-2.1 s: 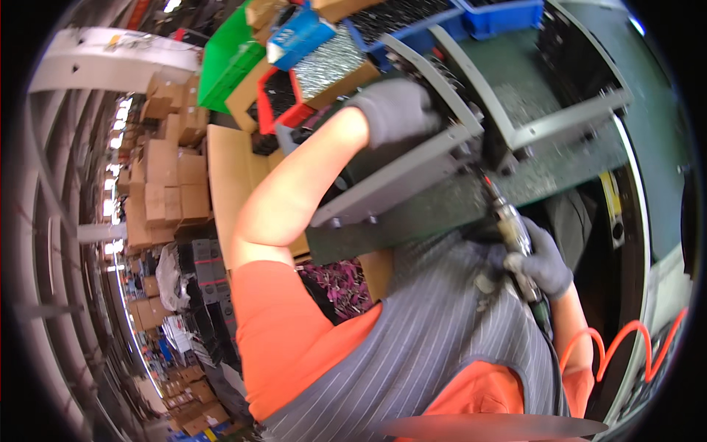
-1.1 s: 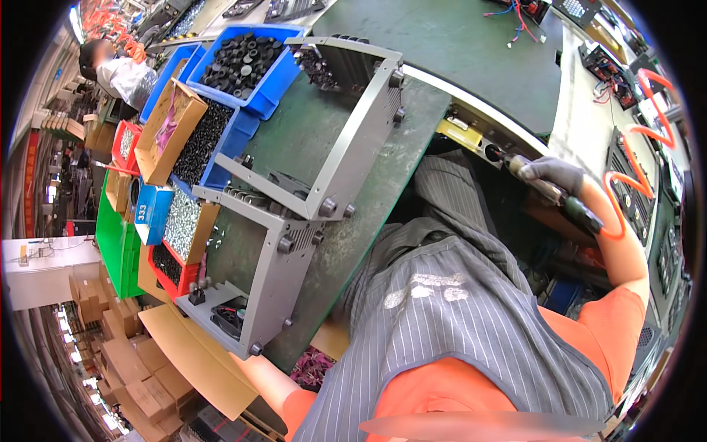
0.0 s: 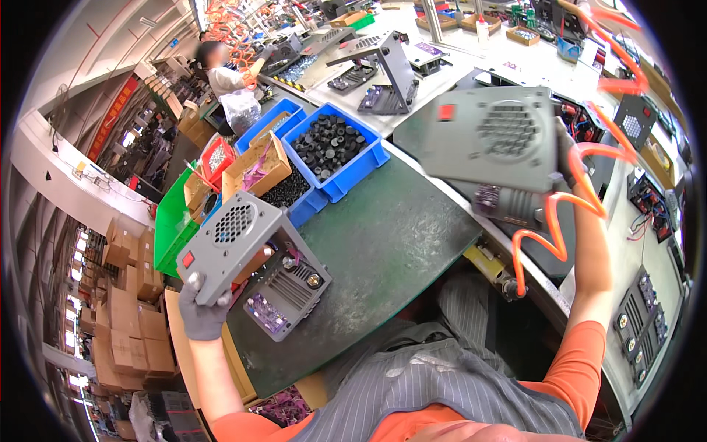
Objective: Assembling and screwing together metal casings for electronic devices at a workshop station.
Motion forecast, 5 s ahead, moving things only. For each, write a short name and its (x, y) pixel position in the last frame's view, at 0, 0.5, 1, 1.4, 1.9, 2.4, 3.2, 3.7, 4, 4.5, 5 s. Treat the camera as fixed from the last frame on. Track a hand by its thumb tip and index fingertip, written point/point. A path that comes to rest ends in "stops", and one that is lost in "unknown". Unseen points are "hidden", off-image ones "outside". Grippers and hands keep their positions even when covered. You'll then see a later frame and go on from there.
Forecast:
assembled grey metal casing: (254, 260) (407, 131) (465, 94) hidden hidden hidden hidden hidden hidden hidden hidden
assembled grey metal casing: (497, 155) (554, 153) (557, 151) (494, 156) hidden hidden (403, 87) stops
green conveyor pallet: (486, 182) (486, 182) (490, 165) (491, 181) hidden hidden (424, 119) stops
off-white conveyor pallet: (624, 276) (624, 276) (624, 276) (624, 276) (624, 276) (624, 276) (624, 276) (624, 276) (624, 276) (624, 256) (582, 233)
left hand: (198, 275)/(210, 253) (365, 115)/(374, 102) (419, 86)/(424, 91) (514, 350)/(533, 346) (544, 409)/(559, 398) (542, 347)/(544, 330) (535, 225)/(544, 208) (526, 220)/(527, 212) (525, 208)/(523, 189) (531, 221)/(531, 218) (422, 207)/(421, 190)
right hand: (552, 144)/(544, 146) (588, 178)/(588, 170) (554, 282)/(564, 235) (514, 230)/(517, 195) (522, 181)/(517, 171) (550, 225)/(550, 219) (566, 243)/(561, 238) (564, 242)/(559, 236) (579, 237)/(579, 225) (607, 273)/(607, 263) (557, 216)/(557, 220)

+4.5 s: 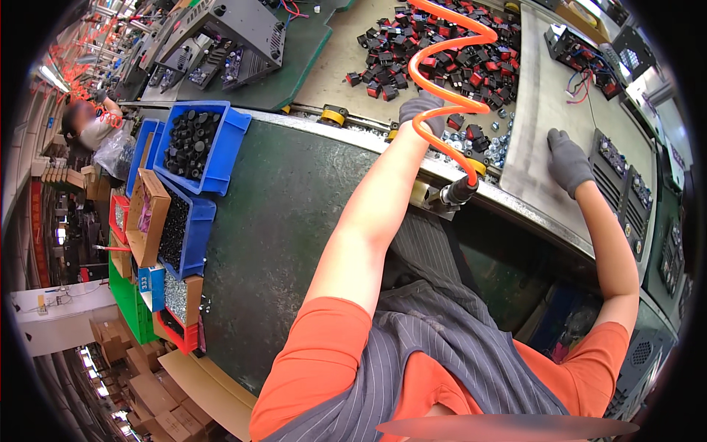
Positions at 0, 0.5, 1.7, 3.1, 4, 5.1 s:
off-white conveyor pallet: (574, 127) (511, 121) (434, 183) (414, 56) (430, 76) (436, 84)
red and black rocker switches: hidden (288, 161) (262, 250) (220, 320) stops
bent pink metal strip: hidden hidden hidden hidden (234, 233) (415, 94)
bent pink metal strip: hidden hidden hidden hidden (253, 200) (262, 217)
left hand: (443, 117)/(443, 113) (298, 166)/(288, 150) (267, 248)/(255, 235) (143, 211)/(137, 216) (239, 199)/(236, 191) (424, 83)/(423, 77)
right hand: (559, 150)/(555, 138) (471, 107)/(473, 111) (466, 350)/(448, 342) (549, 147)/(557, 136) (553, 149)/(548, 138) (451, 108)/(443, 96)

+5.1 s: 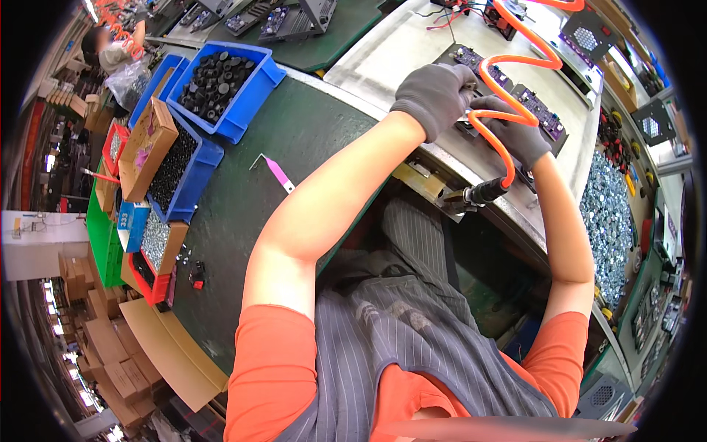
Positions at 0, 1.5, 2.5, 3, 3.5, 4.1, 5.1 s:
bent pink metal strip: (276, 172) (276, 173) (537, 148) (550, 153) (551, 153) (552, 152) (543, 155)
left hand: (473, 88)/(472, 83) (284, 177)/(266, 189) (541, 142)/(532, 134) (551, 160)/(544, 146) (549, 155)/(543, 143) (550, 155)/(545, 143) (492, 141)/(492, 130)
right hand: (487, 119)/(481, 106) (472, 110)/(482, 105) (564, 186)/(560, 165) (540, 178)/(532, 167) (539, 176)/(534, 170) (541, 178)/(541, 172) (564, 176)/(569, 181)

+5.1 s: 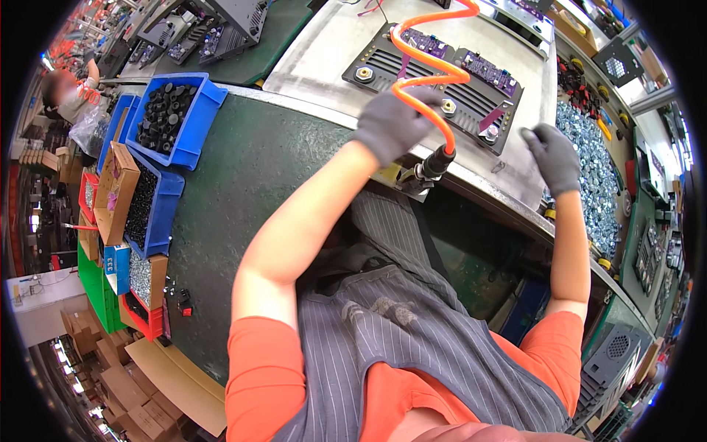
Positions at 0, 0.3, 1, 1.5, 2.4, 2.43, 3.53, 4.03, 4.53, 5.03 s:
bare grey vented metal casing: hidden hidden hidden hidden hidden hidden (170, 178) (229, 275) (252, 254) (262, 245)
bare grey vented metal casing: hidden hidden (615, 373) (616, 360) (612, 334) (614, 332) (292, 274) (280, 181) (275, 186) (281, 182)
left hand: (437, 112)/(436, 100) (291, 144)/(289, 135) (338, 151)/(337, 103) (332, 153)/(335, 105) (338, 156)/(340, 108) (339, 156)/(341, 109) (203, 261)/(230, 223) (209, 298)/(202, 285) (300, 318)/(279, 283) (299, 315)/(284, 276)
right hand: (526, 132)/(534, 136) (539, 161)/(544, 158) (576, 197)/(588, 184) (631, 335)/(648, 344) (643, 313)/(639, 320) (645, 312)/(642, 318) (414, 271)/(382, 212) (324, 147)/(319, 135) (310, 163)/(312, 131) (176, 143)/(168, 125)

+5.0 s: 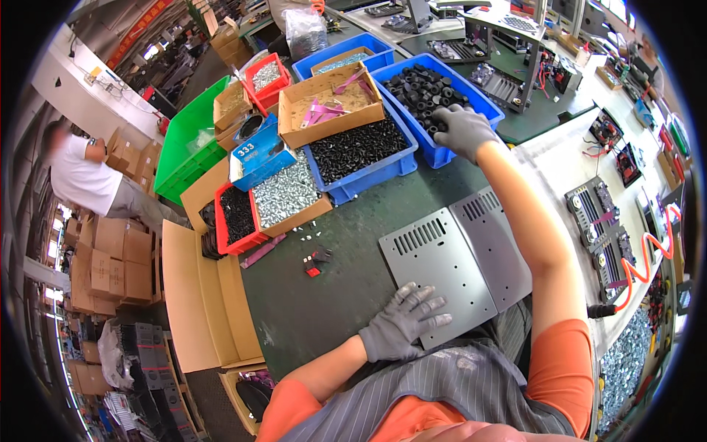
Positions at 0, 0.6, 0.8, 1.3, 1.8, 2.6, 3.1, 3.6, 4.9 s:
handful of black rubber feet: hidden hidden hidden hidden (436, 113) (454, 213) (461, 247) (468, 251) (458, 247)
left hand: (430, 352)/(450, 316) (429, 335)/(452, 317) (429, 337)/(452, 318) (429, 337)/(451, 318) (430, 338)/(451, 317) (430, 352)/(445, 312) (463, 269)/(462, 218) (450, 269)/(448, 245) (372, 250)/(370, 237)
right hand: (444, 136)/(442, 113) (441, 128)/(441, 108) (438, 123)/(438, 104) (443, 125)/(440, 111) (443, 125)/(437, 109) (460, 222)/(453, 212) (478, 270)/(480, 219) (506, 263)/(505, 244) (495, 230)/(490, 219)

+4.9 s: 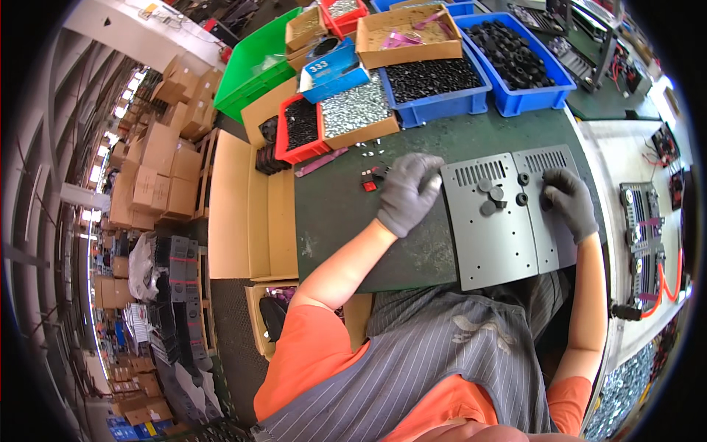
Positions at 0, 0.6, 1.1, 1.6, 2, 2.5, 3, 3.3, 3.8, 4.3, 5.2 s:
pneumatic screwdriver: (623, 313) (623, 313) (604, 303) (608, 311) (618, 332) (585, 280) (595, 262) (603, 252) (581, 206) (466, 112) (524, 152)
round black rubber foot: (485, 186) (485, 186) (485, 186) (485, 186) (485, 186) (485, 186) (485, 186) (484, 183) (461, 159) (449, 180) (454, 177)
handful of silver screws: hidden hidden (345, 107) (330, 108) (398, 165) (479, 264) (482, 250) hidden hidden hidden (413, 190)
left hand: (433, 174)/(433, 161) (371, 110)/(361, 91) (344, 87)/(347, 89) (325, 96)/(331, 91) (394, 142)/(406, 132) (487, 232)/(503, 242) (495, 237)/(509, 240) (486, 183)/(484, 172) (460, 166)/(458, 150) (455, 185)/(451, 173) (416, 167)/(425, 163)
right hand: (552, 191)/(549, 178) (585, 290)/(576, 283) (596, 314)/(607, 300) (595, 311)/(609, 296) (644, 332)/(651, 300) (587, 272)/(612, 242) (618, 263)/(627, 229) (622, 247)/(630, 213) (590, 194)/(590, 154) (461, 111)/(464, 90) (514, 149)/(522, 107)

